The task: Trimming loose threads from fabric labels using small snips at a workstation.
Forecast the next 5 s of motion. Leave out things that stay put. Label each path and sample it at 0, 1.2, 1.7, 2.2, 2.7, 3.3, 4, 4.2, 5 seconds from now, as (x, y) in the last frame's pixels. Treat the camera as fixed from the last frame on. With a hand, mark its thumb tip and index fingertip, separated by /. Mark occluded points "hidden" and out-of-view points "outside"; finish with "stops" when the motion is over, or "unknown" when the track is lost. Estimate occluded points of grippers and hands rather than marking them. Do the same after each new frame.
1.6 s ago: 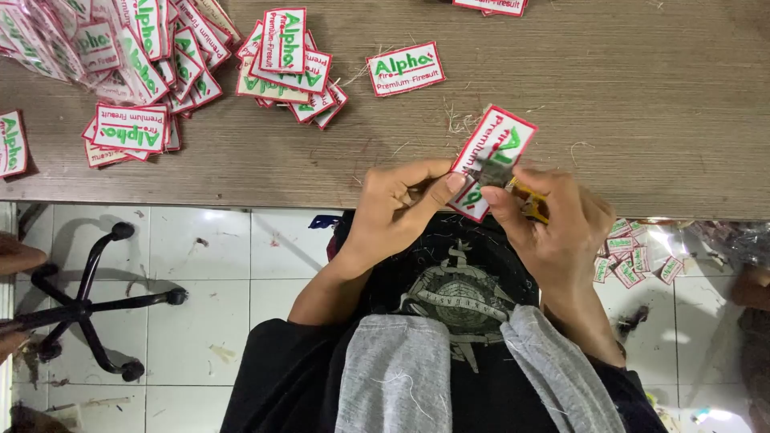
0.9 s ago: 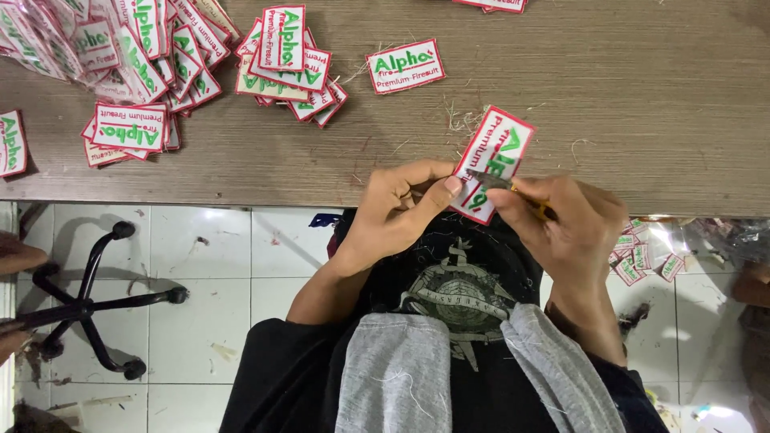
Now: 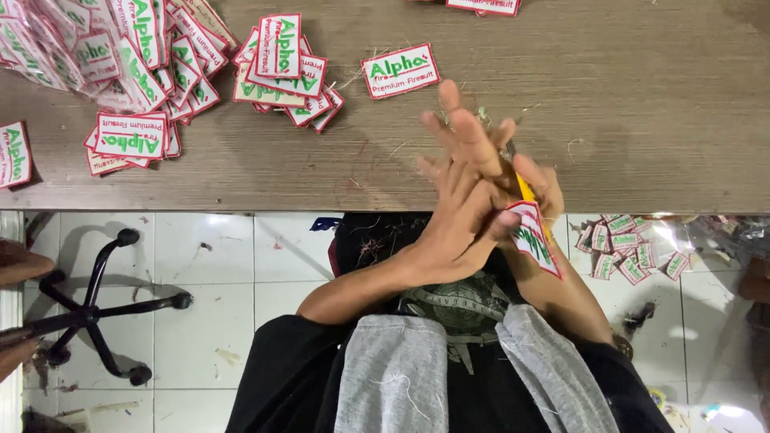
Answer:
red-bordered Alpha fabric label: (531, 238) (403, 38) (467, 123) (463, 123) (471, 132) (471, 139) (495, 156) (500, 151) (495, 162)
yellow-handled thread snips: (520, 180) (504, 231) (537, 139) (537, 153) (520, 155) (517, 169) (566, 157) (584, 148) (578, 155)
left hand: (513, 212)/(517, 197) (384, 67)/(389, 85) (455, 146)/(456, 123) (449, 143)/(460, 152) (459, 157)/(464, 127) (459, 157)/(439, 98) (452, 158)/(457, 189) (454, 186)/(475, 181) (435, 119)/(453, 117)
right hand: (517, 161)/(455, 112) (491, 225)/(418, 220) (480, 132)/(482, 148) (544, 169)/(531, 144) (491, 155)/(526, 137) (488, 175)/(523, 156) (515, 145)/(533, 169) (528, 138)/(546, 166) (523, 144)/(550, 171)

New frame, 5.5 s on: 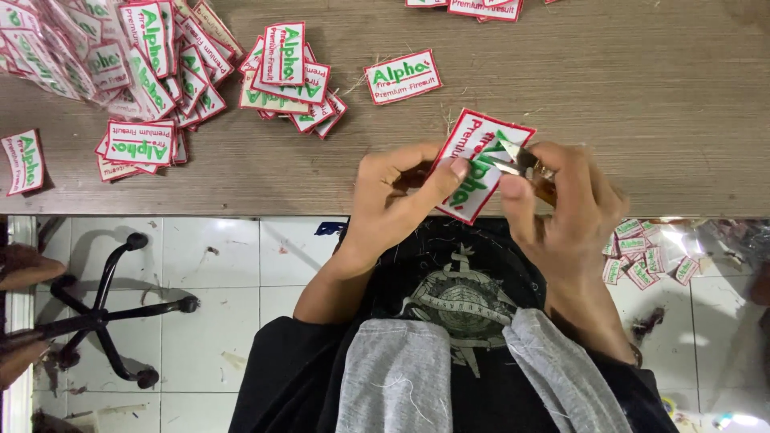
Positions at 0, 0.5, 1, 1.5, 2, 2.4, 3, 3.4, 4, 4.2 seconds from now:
red-bordered Alpha fabric label: (480, 166) (477, 169) (473, 171) (464, 174) (469, 176) (471, 173) (477, 181) (482, 175) (490, 196) (492, 199)
yellow-handled thread snips: (525, 165) (526, 176) (514, 177) (507, 176) (502, 175) (501, 173) (544, 164) (553, 160) (567, 176) (571, 169)
left hand: (467, 171)/(470, 166) (465, 165)/(462, 177) (460, 170)/(461, 180) (457, 171)/(458, 178) (460, 171)/(459, 171) (460, 172)/(464, 172) (478, 178)/(477, 185) (465, 167)/(466, 141) (488, 192)/(491, 188) (483, 195)/(488, 187)
right hand: (499, 179)/(533, 157) (499, 176)/(538, 170) (492, 166)/(512, 171) (486, 174)/(511, 172) (491, 169)/(508, 181) (491, 171)/(511, 179) (508, 164)/(516, 165) (512, 155)/(513, 174) (515, 174)/(533, 152) (540, 151)/(534, 155)

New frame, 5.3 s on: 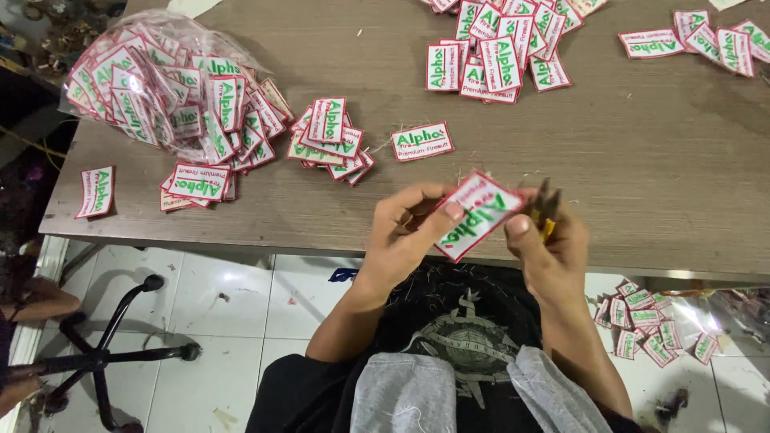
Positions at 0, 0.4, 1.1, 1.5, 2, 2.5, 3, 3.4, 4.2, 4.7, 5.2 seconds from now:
red-bordered Alpha fabric label: (476, 216) (481, 221) (475, 232) (477, 240) (472, 238) (472, 236) (481, 240) (487, 231) (493, 209) (493, 217) (491, 224)
yellow-handled thread snips: (544, 212) (561, 211) (526, 227) (507, 222) (495, 222) (492, 219) (496, 212) (537, 227) (544, 219) (533, 217) (547, 227)
left hand: (464, 211)/(462, 197) (416, 184)/(472, 217) (484, 233)/(476, 188) (478, 218)/(474, 202) (483, 218)/(480, 206) (481, 219)/(477, 205) (488, 212)/(485, 199) (491, 204)/(488, 194) (485, 202)/(484, 201) (493, 205)/(483, 201) (486, 216)/(484, 193)
right hand: (516, 215)/(511, 207) (526, 207)/(526, 204) (494, 223)/(504, 213) (516, 218)/(497, 236) (502, 221)/(495, 238) (502, 214)/(495, 240) (509, 217)/(503, 245) (505, 228)/(513, 231) (516, 205)/(511, 210) (516, 216)/(542, 203) (532, 218)/(558, 212)

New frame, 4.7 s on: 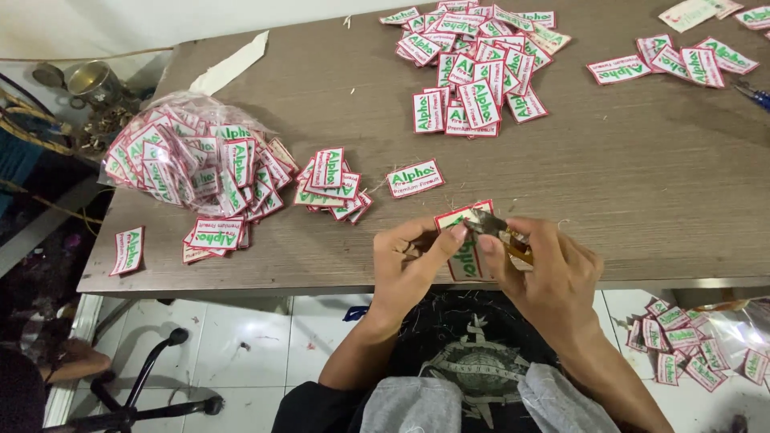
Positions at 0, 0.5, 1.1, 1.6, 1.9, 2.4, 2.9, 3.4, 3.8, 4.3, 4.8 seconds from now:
red-bordered Alpha fabric label: (469, 242) (466, 248) (466, 240) (462, 241) (463, 256) (469, 258) (466, 249) (473, 236) (459, 223) (463, 226) (457, 216)
yellow-handled thread snips: (505, 238) (520, 246) (517, 249) (515, 248) (519, 258) (528, 262) (521, 249) (530, 232) (500, 229) (490, 230) (498, 251)
left hand: (466, 231)/(459, 228) (460, 241)/(457, 221) (461, 242)/(439, 186) (460, 247)/(437, 189) (465, 253)/(432, 177) (415, 254)/(427, 238) (444, 234)/(454, 223) (469, 234)/(475, 229) (459, 242)/(466, 225) (460, 246)/(470, 233) (453, 236)/(459, 215)
right hand: (489, 239)/(512, 225) (506, 240)/(528, 232) (507, 238)/(524, 237) (501, 241)/(520, 238) (488, 250)/(491, 255) (500, 252)/(501, 258) (488, 243)/(489, 248) (492, 223)/(494, 237) (500, 247)/(506, 212) (485, 239)/(501, 228) (496, 256)/(507, 239)

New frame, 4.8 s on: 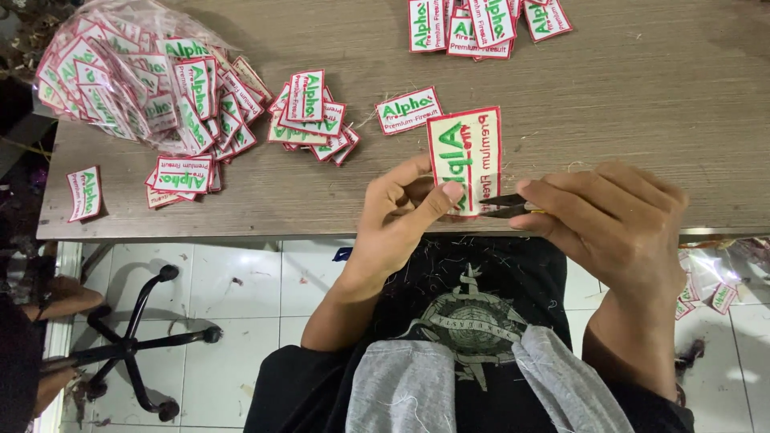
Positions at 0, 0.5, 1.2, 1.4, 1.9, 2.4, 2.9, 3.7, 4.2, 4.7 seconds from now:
red-bordered Alpha fabric label: (464, 162) (453, 159) (492, 167) (470, 182) (463, 194) (491, 181) (500, 171) (473, 164) (547, 107) hidden
yellow-handled thread snips: (511, 206) (509, 225) (559, 205) (540, 211) (535, 208) (575, 202) (574, 200) (550, 178) (626, 136) (556, 20)
left hand: (458, 187)/(466, 160) (465, 186)/(470, 174) (380, 137)/(338, 88) (468, 215)/(467, 160) (465, 181)/(467, 157) (480, 218)/(494, 222) (457, 184)/(465, 141) (448, 170)/(451, 182) (399, 146)/(410, 132) (350, 142)/(360, 133)
right hand: (508, 212)/(524, 191) (505, 240)/(521, 219) (515, 187)/(520, 198) (498, 199)/(507, 216) (487, 201)/(498, 207) (541, 176)/(532, 164) (535, 171)/(547, 159) (503, 167)/(508, 168) (577, 118)/(583, 126) (521, 26)/(512, 20)

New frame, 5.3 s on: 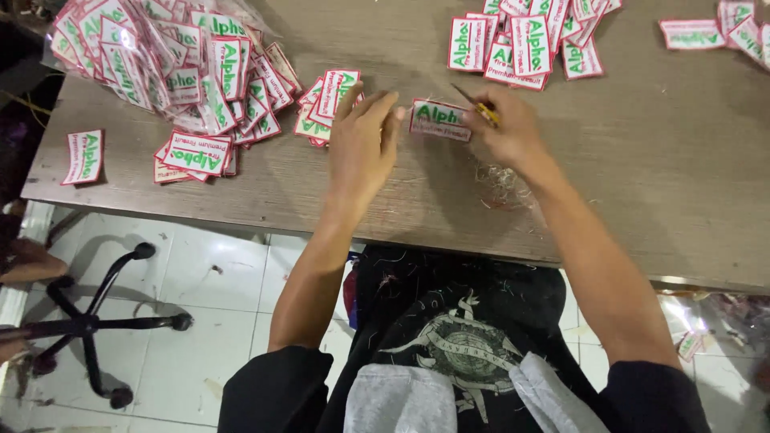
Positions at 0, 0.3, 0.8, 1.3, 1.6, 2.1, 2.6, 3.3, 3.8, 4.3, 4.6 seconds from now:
yellow-handled thread snips: (480, 108) (528, 130) (631, 128) (587, 194) (587, 191) (633, 179) (584, 187) (580, 197) (584, 200) (581, 198) (580, 190)
red-bordered Alpha fabric label: (442, 120) (469, 156) (560, 128) (536, 156) (547, 155) (569, 136) (528, 184) (526, 177) (533, 173) stops
left hand: (399, 112)/(397, 96) (453, 133)/(455, 121) (418, 124)/(437, 98) (486, 140)/(489, 131) (504, 148)/(515, 144) (440, 153)/(453, 174) (507, 179)/(501, 168) (444, 158)/(448, 128) (485, 179)/(486, 174) (471, 161)/(476, 163) (493, 188)/(489, 195)
right hand: (461, 115)/(471, 103) (494, 144)/(505, 140) (591, 128)/(604, 136) (550, 185)/(569, 173) (559, 168)/(567, 171) (592, 159)/(597, 167) (523, 176)/(531, 185) (543, 178)/(546, 187) (545, 175)/(550, 182) (544, 177)/(541, 190) (548, 171)/(542, 187)

